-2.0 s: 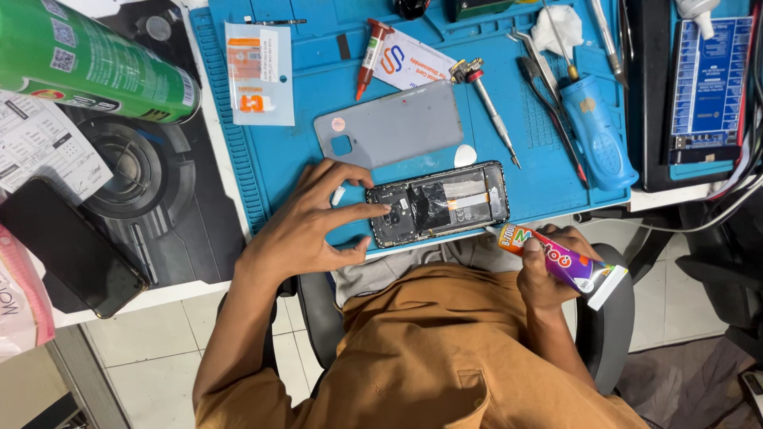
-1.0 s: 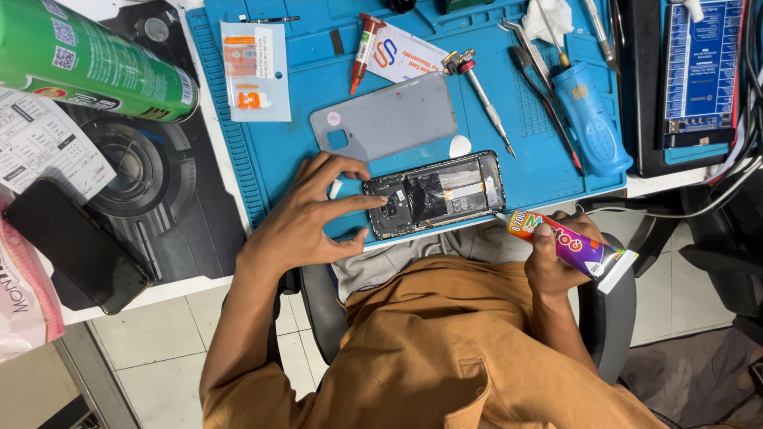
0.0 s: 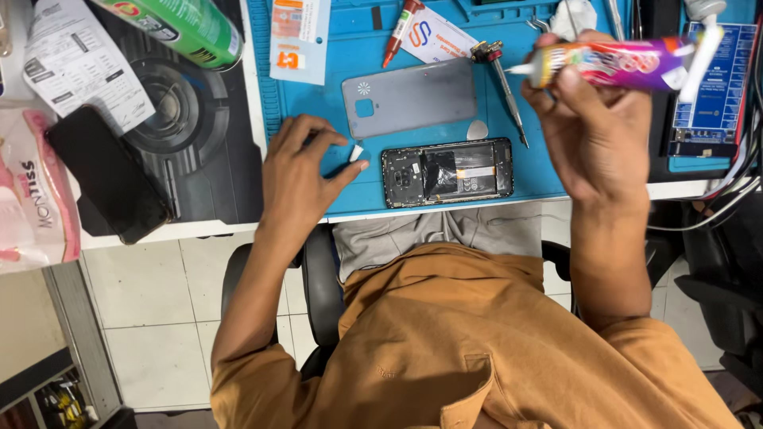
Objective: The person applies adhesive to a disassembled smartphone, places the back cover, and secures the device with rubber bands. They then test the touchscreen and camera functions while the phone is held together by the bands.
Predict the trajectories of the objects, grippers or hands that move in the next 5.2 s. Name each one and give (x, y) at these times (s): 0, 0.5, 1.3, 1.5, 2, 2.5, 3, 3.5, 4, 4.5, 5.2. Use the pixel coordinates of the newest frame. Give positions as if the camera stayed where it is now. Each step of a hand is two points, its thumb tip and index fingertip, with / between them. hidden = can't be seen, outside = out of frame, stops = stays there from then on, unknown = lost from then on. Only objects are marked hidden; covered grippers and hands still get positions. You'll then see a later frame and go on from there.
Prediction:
colorful Meetoo glue tube: (620, 64) (502, 57) (519, 53) (519, 54) (543, 73) (521, 110) (498, 55) (254, 105) (250, 112) stops
small white glue cap: (355, 153) (390, 155) (418, 154) (418, 154) (413, 143) (391, 122) (377, 112) (218, 147) (203, 141) stops
white phone back cover: (409, 98) (409, 98) (409, 98) (409, 98) (409, 98) (409, 98) (409, 98) (386, 98) (418, 87) (435, 164) (440, 170)
left hand: (360, 168)/(339, 149) (390, 160)/(380, 144) (417, 162)/(409, 133) (416, 163)/(407, 134) (413, 169)/(411, 140) (393, 136)/(395, 123) (395, 126)/(364, 106) (213, 147)/(229, 164) (233, 138)/(203, 133) (407, 217)/(386, 130) (406, 213)/(392, 140)
right hand: (571, 77)/(574, 57) (503, 94)/(452, 91) (517, 102)/(467, 89) (515, 109)/(467, 92) (472, 130)/(459, 97) (428, 144)/(454, 89) (422, 109)/(429, 58) (425, 131)/(414, 95) (480, 57)/(470, 58) (452, 201)/(436, 129) (461, 214)/(444, 145)

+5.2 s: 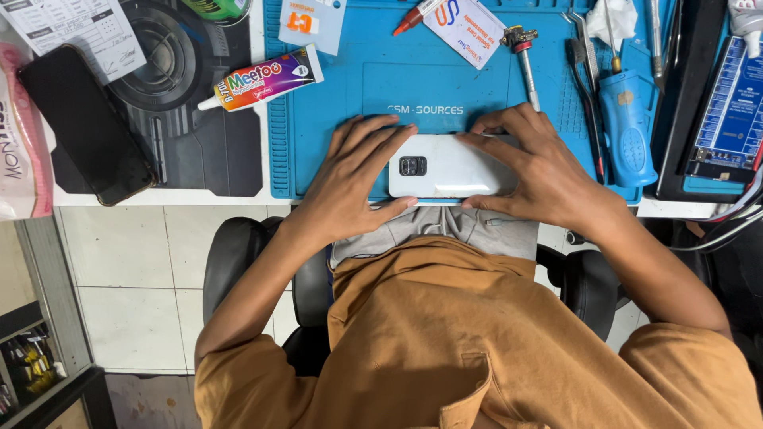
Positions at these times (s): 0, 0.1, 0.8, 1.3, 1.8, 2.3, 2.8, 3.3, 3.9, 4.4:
smartphone under repair: (454, 168) (455, 167) (451, 166) (470, 131) (515, 130) (491, 37) outside outside outside (465, 37)
white phone back cover: (454, 166) (455, 165) (450, 166) (467, 137) (499, 142) (473, 55) (528, 0) outside outside hidden
left hand: (413, 205)/(409, 127) (413, 203)/(409, 129) (410, 203)/(406, 135) (421, 152)/(413, 114) (445, 125)/(445, 104) outside (494, 88)/(491, 50) (492, 110)/(475, 21) (487, 103)/(478, 40) (444, 58)/(470, 13)
right hand: (470, 213)/(462, 139) (469, 214)/(462, 138) (453, 173)/(456, 126) (477, 152)/(496, 123) (516, 93)/(517, 83) (517, 118)/(517, 97) (552, 82)/(554, 46) (516, 100)/(560, 10) (519, 81)/(522, 12) (490, 126)/(443, 72)

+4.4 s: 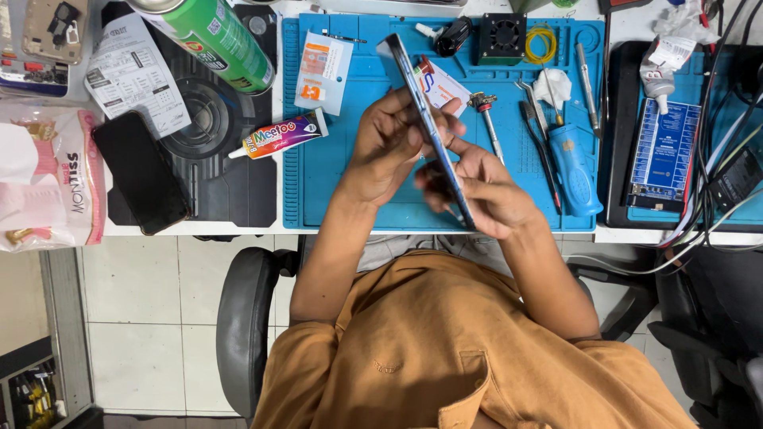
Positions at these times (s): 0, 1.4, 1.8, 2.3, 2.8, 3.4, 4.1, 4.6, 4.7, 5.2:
smartphone under repair: (429, 131) (424, 192) (451, 161) (478, 147) (488, 152) (494, 155) (467, 151) (473, 128) (468, 133) (474, 137)
yellow rubber band: hidden hidden hidden (541, 43) (557, 53) (584, 70) (553, 49) (609, 77) (597, 71) (563, 123)
left hand: (422, 135)/(441, 102) (438, 192)/(429, 166) (466, 162)/(452, 135) (482, 164)/(472, 122) (479, 158)/(483, 120) (485, 163)/(480, 125) (466, 155)/(454, 122) (477, 174)/(452, 89) (472, 161)/(451, 95) (480, 157)/(470, 100)
right hand: (461, 182)/(426, 139) (577, 43)/(578, 30) (537, 68)/(541, 60) (559, 41)/(554, 44) (657, 38)/(651, 41) (567, 74)/(582, 44) (539, 78)/(539, 48) (613, 81)/(609, 57) (607, 89)/(603, 68) (554, 124)/(580, 83)

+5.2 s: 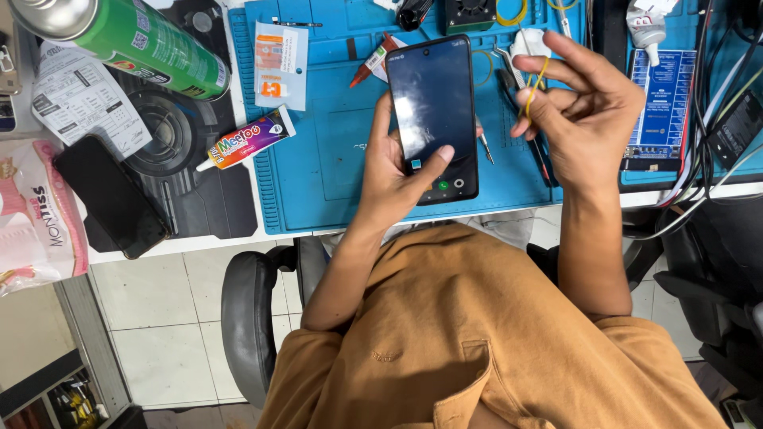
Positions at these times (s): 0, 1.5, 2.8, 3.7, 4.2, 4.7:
smartphone under repair: (433, 120) (441, 134) (436, 128) (415, 127) (423, 125) (438, 125)
yellow rubber band: (535, 89) (466, 102) (456, 123) (439, 122) (448, 119) (463, 120)
left hand: (443, 143)/(423, 78) (405, 122)/(416, 89) (395, 113)/(406, 94) (365, 116)/(437, 99) (439, 168)/(434, 92) (453, 172)/(447, 96)
right hand: (526, 91)/(550, 39) (448, 150)/(484, 59) (444, 190)/(472, 142) (514, 16)/(515, 10) outside outside

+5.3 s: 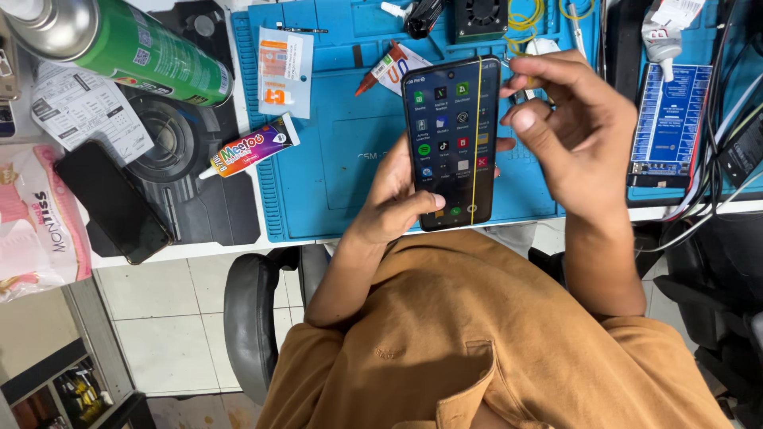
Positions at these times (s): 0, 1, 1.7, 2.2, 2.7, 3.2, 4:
left hand: (443, 195)/(459, 112) (466, 194)/(460, 120) (454, 192)/(451, 108) (463, 180)/(450, 107) (424, 174)/(450, 113) (427, 176)/(458, 111) (434, 181)/(456, 117)
right hand: (515, 111)/(520, 71) (492, 125)/(512, 70) (489, 129)/(502, 66) (484, 133)/(499, 66) (485, 125)/(508, 71) (508, 116)/(518, 67) (486, 122)/(506, 65)

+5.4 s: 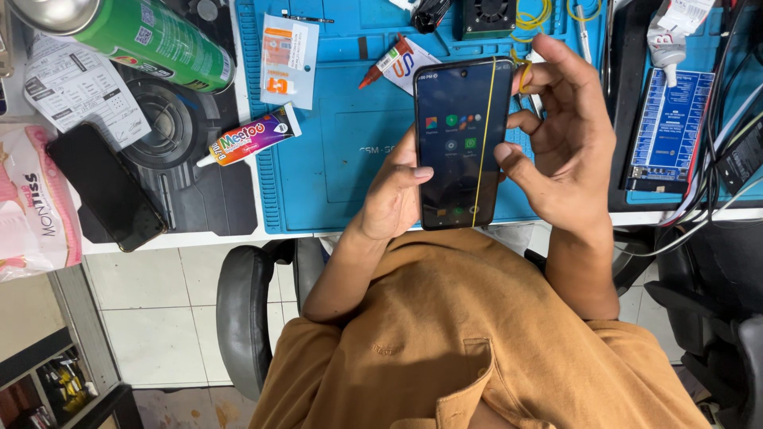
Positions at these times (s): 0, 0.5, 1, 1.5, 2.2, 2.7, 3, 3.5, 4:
yellow rubber band: (523, 76) (517, 75) (515, 87) (516, 92) (523, 93) (520, 115) (512, 118) (510, 114) (514, 128)
left hand: (426, 170)/(456, 106) (417, 154)/(459, 100) (415, 149)/(457, 108) (416, 144)/(465, 102) (413, 139)/(464, 99) (414, 146)/(464, 110) (408, 138)/(469, 109) (416, 140)/(464, 109) (408, 147)/(464, 117)
right hand: (494, 147)/(543, 45) (472, 163)/(542, 47) (474, 180)/(531, 69) (485, 199)/(537, 86) (496, 197)/(550, 89) (506, 169)/(531, 101) (483, 185)/(521, 105) (454, 193)/(523, 104) (465, 220)/(531, 122)

